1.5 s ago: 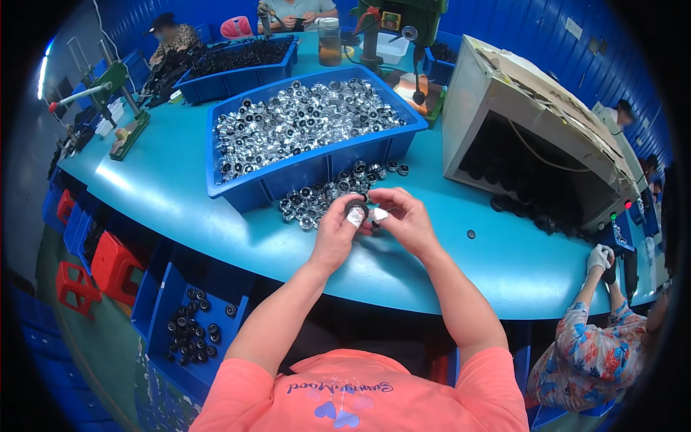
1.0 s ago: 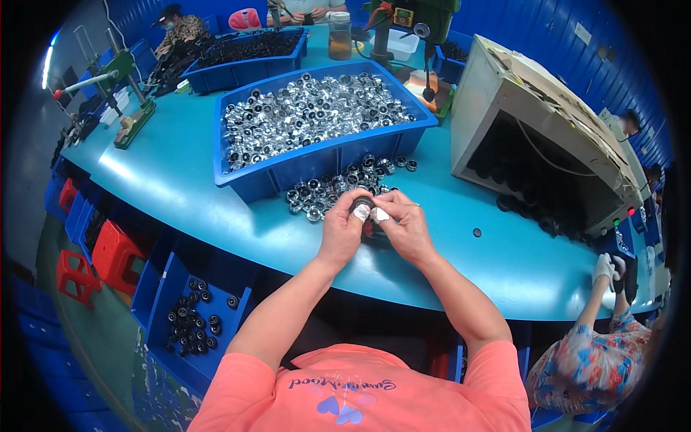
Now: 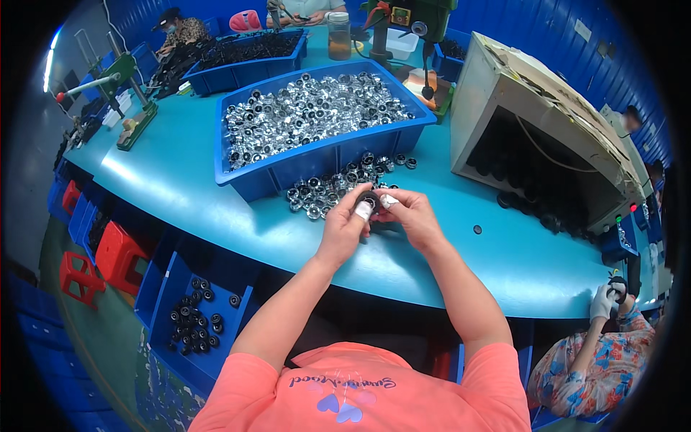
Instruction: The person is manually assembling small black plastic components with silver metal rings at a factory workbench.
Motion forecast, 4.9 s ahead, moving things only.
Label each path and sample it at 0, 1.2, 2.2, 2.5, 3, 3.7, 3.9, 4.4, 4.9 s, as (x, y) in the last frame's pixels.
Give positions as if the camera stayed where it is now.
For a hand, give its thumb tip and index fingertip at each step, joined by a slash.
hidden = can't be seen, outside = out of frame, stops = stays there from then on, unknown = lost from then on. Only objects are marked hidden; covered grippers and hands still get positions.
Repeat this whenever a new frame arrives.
black wheel with silver hub: (368, 202) (374, 206) (365, 202) (368, 201) (372, 204) (355, 204) (227, 251) hidden hidden
black plastic ring: hidden hidden hidden hidden hidden hidden hidden (491, 197) (361, 204)
left hand: (364, 206)/(369, 186) (372, 218)/(374, 192) (370, 212)/(367, 190) (377, 218)/(370, 185) (372, 212)/(370, 189) (355, 222)/(346, 193) (228, 262)/(217, 241) (258, 257)/(255, 236) (346, 198)/(364, 189)
right hand: (381, 200)/(373, 192) (374, 213)/(375, 201) (377, 205)/(370, 193) (382, 200)/(373, 192) (380, 204)/(375, 188) (430, 172)/(426, 165) (483, 167)/(485, 162) (486, 203)/(493, 191) (389, 208)/(387, 179)

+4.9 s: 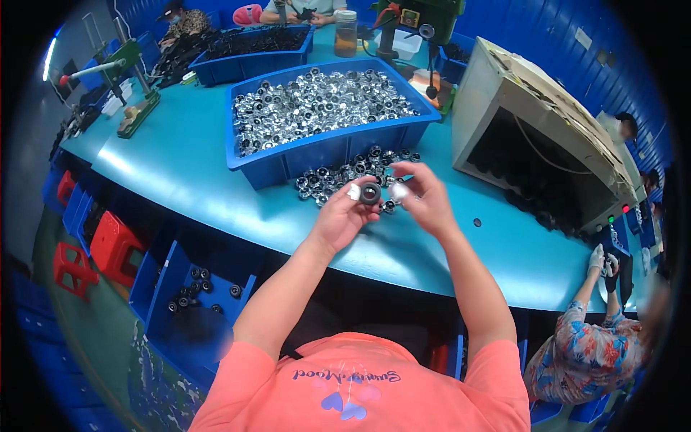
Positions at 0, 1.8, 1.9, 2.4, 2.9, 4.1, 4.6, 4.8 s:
left hand: (355, 187)/(372, 180) (385, 205)/(380, 182) (385, 204)/(380, 181) (373, 193)/(379, 175) (373, 195)/(382, 177) (382, 202)/(383, 187) stops
right hand: (396, 198)/(395, 170) (392, 204)/(390, 185) (392, 203)/(392, 183) (394, 198)/(399, 178) (395, 200)/(398, 178) (387, 208)/(384, 193) (380, 209)/(379, 188) (382, 208)/(381, 187)

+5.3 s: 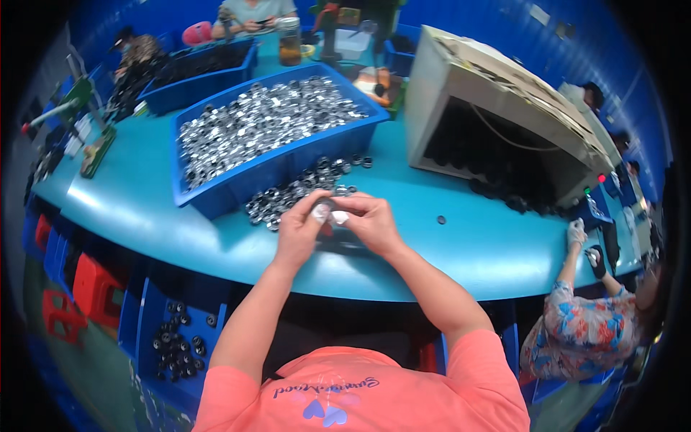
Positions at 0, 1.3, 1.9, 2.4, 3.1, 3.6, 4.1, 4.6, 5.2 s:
black plastic ring: (325, 206) (331, 207) (326, 211) (327, 206) (331, 206) (338, 214) hidden hidden hidden
left hand: (325, 210)/(329, 196) (328, 209)/(333, 198) (323, 212)/(330, 199) (330, 213)/(332, 193) (337, 223)/(332, 190) (341, 227)/(339, 200) (187, 312)/(171, 291) (224, 294)/(221, 272) (329, 240)/(334, 228)
right hand: (333, 218)/(331, 199) (340, 214)/(334, 202) (337, 220)/(331, 206) (341, 216)/(332, 198) (346, 213)/(336, 198) (347, 212)/(336, 206) (436, 155)/(435, 146) (430, 155)/(429, 131) (428, 144)/(429, 131)

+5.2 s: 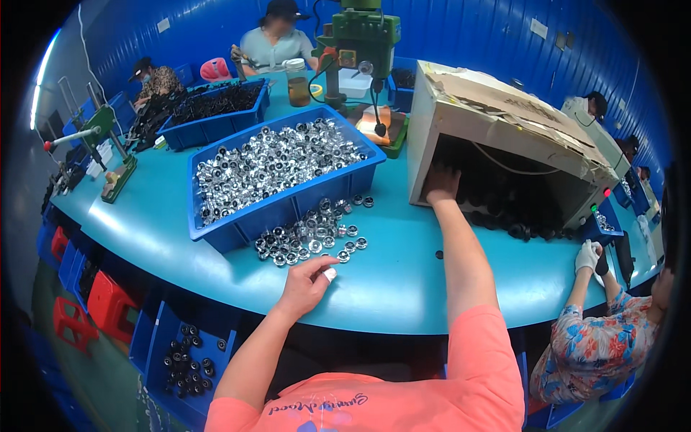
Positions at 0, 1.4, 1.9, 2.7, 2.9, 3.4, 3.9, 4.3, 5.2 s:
black plastic ring: hidden (332, 242) (331, 242) (320, 240) (319, 241) (317, 245) (316, 241) (319, 243) (324, 246)
silver metal hub: hidden hidden (357, 230) (349, 236) (353, 235) (347, 238) (341, 242) (342, 241) hidden
left hand: (332, 274)/(336, 263) (339, 258)/(333, 231) (340, 257)/(328, 234) (309, 246)/(325, 229) (303, 242)/(326, 230) (302, 245)/(319, 237) (298, 241)/(317, 238) (300, 242)/(318, 234) (329, 251)/(332, 238)
right hand: (431, 180)/(432, 166) (370, 212)/(372, 193) (358, 233)/(358, 224) (347, 248)/(341, 234) (352, 246)/(343, 227) (346, 251)/(342, 228) (340, 253)/(338, 236) (341, 253)/(340, 235) (333, 262)/(327, 246)

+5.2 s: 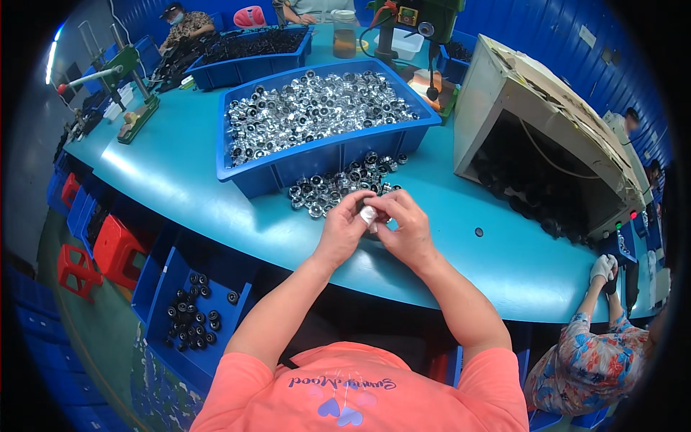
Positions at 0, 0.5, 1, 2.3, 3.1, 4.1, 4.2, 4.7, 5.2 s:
black plastic ring: (366, 203) (366, 204) (365, 205) (365, 201) (377, 206) (372, 211) (372, 211) (370, 207) (206, 273)
silver metal hub: hidden hidden hidden (365, 203) hidden hidden hidden (370, 207) (206, 272)
left hand: (370, 209)/(373, 196) (367, 207)/(372, 194) (366, 208)/(370, 193) (363, 207)/(367, 190) (370, 224)/(374, 195) (380, 225)/(380, 200) (380, 225)/(381, 201) (380, 222)/(377, 198) (211, 283)/(198, 264)
right hand: (374, 222)/(371, 203) (372, 220)/(371, 200) (369, 221)/(367, 198) (378, 215)/(373, 195) (377, 214)/(376, 202) (381, 216)/(376, 201) (382, 217)/(376, 202) (387, 209)/(375, 195) (482, 178)/(483, 171)

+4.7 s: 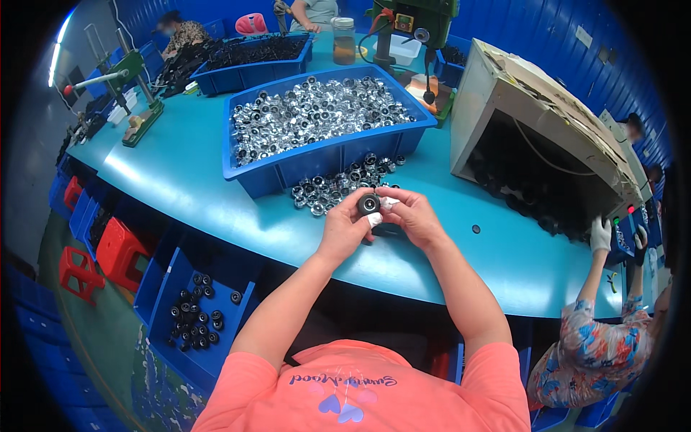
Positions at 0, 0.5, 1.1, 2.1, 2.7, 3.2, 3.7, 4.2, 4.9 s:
black plastic ring: (369, 204) (210, 270) hidden hidden hidden hidden hidden hidden hidden
silver metal hub: (369, 204) (210, 269) hidden hidden hidden hidden hidden hidden hidden
black plastic ring: hidden hidden (476, 174) (373, 199) (375, 202) (371, 201) (365, 201) stops
left hand: (379, 218)/(376, 196) (215, 280)/(203, 261) (305, 249)/(309, 232) (358, 190)/(378, 183) (360, 194)/(380, 184) (356, 191)/(376, 185) (348, 189)/(365, 198) (349, 189)/(365, 198) (352, 190)/(366, 190)
right hand: (386, 206)/(375, 193) (478, 177)/(479, 170) (474, 183)/(479, 166) (404, 213)/(400, 197) (402, 207)/(400, 188) (411, 200)/(401, 180) (405, 201)/(401, 186) (401, 205)/(395, 186) (397, 211)/(394, 190)

